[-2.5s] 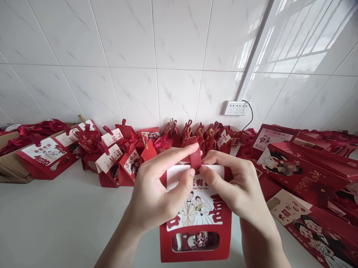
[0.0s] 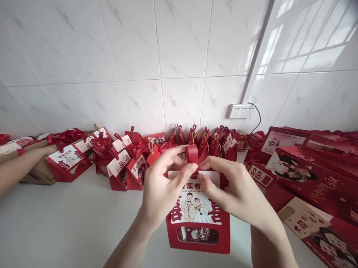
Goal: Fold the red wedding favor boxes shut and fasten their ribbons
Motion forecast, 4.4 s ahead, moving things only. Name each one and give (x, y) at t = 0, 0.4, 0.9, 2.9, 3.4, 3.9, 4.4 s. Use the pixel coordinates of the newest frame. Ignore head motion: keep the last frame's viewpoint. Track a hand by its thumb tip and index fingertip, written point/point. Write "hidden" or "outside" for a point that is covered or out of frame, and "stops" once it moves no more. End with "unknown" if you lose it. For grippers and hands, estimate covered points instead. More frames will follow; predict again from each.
red favor box with bride-and-groom card and red strap: (198, 208) (199, 207) (195, 209) (203, 189) (199, 208) (196, 202) (200, 211)
left hand: (196, 164)/(189, 148) (191, 166)/(199, 163) (186, 177)/(201, 160) (200, 188)/(198, 186) (191, 172)/(189, 184) (189, 171)/(187, 177) (192, 170)/(187, 184)

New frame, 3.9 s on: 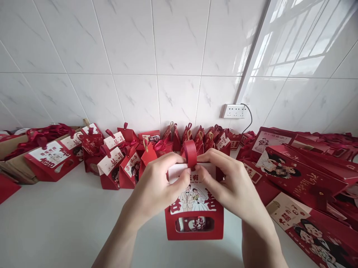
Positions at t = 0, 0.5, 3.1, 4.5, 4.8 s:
red favor box with bride-and-groom card and red strap: (194, 201) (199, 210) (200, 146) (188, 199) (189, 198)
left hand: (187, 170)/(185, 176) (190, 169)/(185, 183) (200, 175)/(171, 135) (161, 145)/(152, 169) (160, 145)/(162, 163)
right hand: (199, 167)/(195, 172) (201, 170)/(198, 174) (211, 138)/(201, 138) (190, 172)/(184, 154) (195, 175)/(186, 153)

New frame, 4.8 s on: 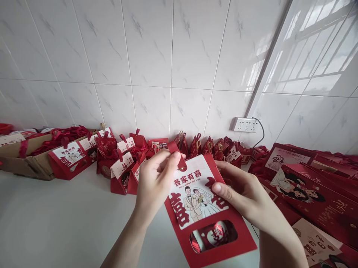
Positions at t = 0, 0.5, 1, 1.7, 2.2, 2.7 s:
red favor box with bride-and-groom card and red strap: (205, 208) (227, 158) (317, 236) hidden hidden hidden
left hand: (178, 152)/(177, 170) (169, 159)/(175, 147) (275, 238)/(237, 182) outside outside unknown
right hand: (210, 186)/(201, 162) (241, 159)/(226, 156) outside/(320, 235) unknown

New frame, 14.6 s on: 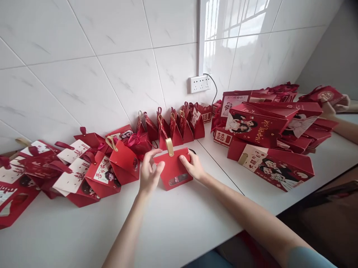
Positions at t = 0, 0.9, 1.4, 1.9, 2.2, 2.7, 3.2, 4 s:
plain red window favor box with gold strap: (175, 168) (178, 178) (179, 178) stops
left hand: (163, 160)/(158, 152) (172, 162)/(171, 159) (172, 160)/(174, 154) (169, 159)/(174, 157) (171, 163)/(175, 153) stops
right hand: (178, 155)/(176, 156) (180, 159)/(176, 160) (180, 158)/(177, 160) (179, 159)/(177, 162) (179, 159)/(177, 162) (180, 161)/(178, 162) (181, 158)/(178, 161) (178, 160)/(178, 164)

